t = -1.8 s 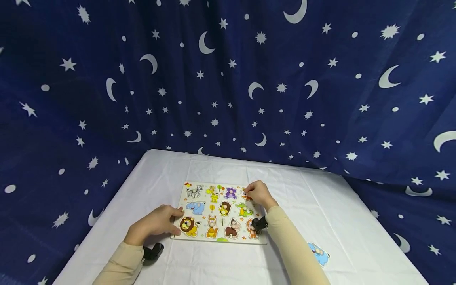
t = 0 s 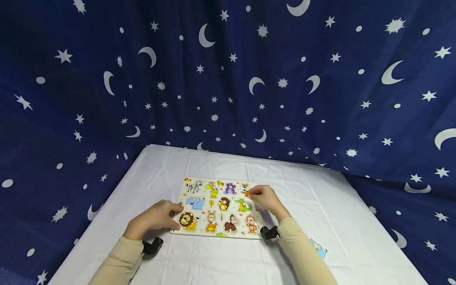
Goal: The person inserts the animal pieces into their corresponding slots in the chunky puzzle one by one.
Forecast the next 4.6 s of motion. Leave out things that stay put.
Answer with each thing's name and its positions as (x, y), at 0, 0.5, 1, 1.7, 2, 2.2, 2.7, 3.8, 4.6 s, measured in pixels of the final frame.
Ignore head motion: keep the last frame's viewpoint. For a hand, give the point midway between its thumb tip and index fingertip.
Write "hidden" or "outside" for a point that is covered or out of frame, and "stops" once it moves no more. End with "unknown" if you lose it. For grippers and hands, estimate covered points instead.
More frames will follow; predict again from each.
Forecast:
right hand: (254, 197) (260, 202) (267, 209) (284, 217) (292, 222) (298, 225) (313, 233) (320, 249) (319, 248)

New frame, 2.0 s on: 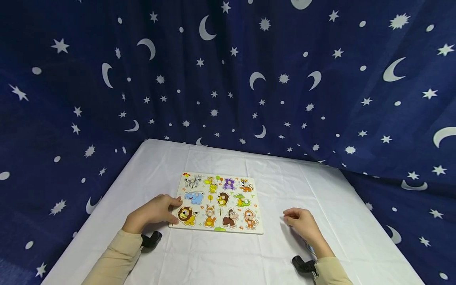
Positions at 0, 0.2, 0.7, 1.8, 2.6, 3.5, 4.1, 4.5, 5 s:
blue elephant puzzle piece: (315, 245) (315, 245) (315, 245) (311, 244) (310, 243) (301, 239) (291, 232) (283, 228) (279, 228)
right hand: (290, 218) (296, 221) (310, 229) (318, 244) (316, 244) (306, 237) (295, 230) (288, 226) (283, 226)

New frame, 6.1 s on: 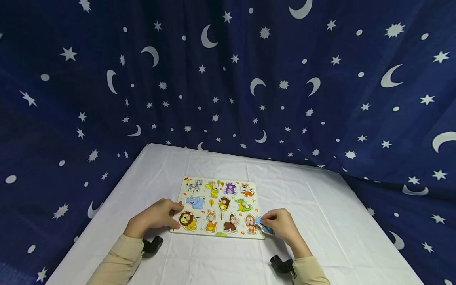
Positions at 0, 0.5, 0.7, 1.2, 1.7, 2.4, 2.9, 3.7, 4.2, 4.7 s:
blue elephant puzzle piece: (264, 226) (257, 223) (254, 222) (245, 221) (236, 219) (226, 215) (219, 213) (210, 209) (207, 208) (202, 207)
right hand: (267, 224) (260, 221) (257, 221) (248, 220) (238, 219) (227, 214) (220, 211) (212, 208) (209, 207) (203, 207)

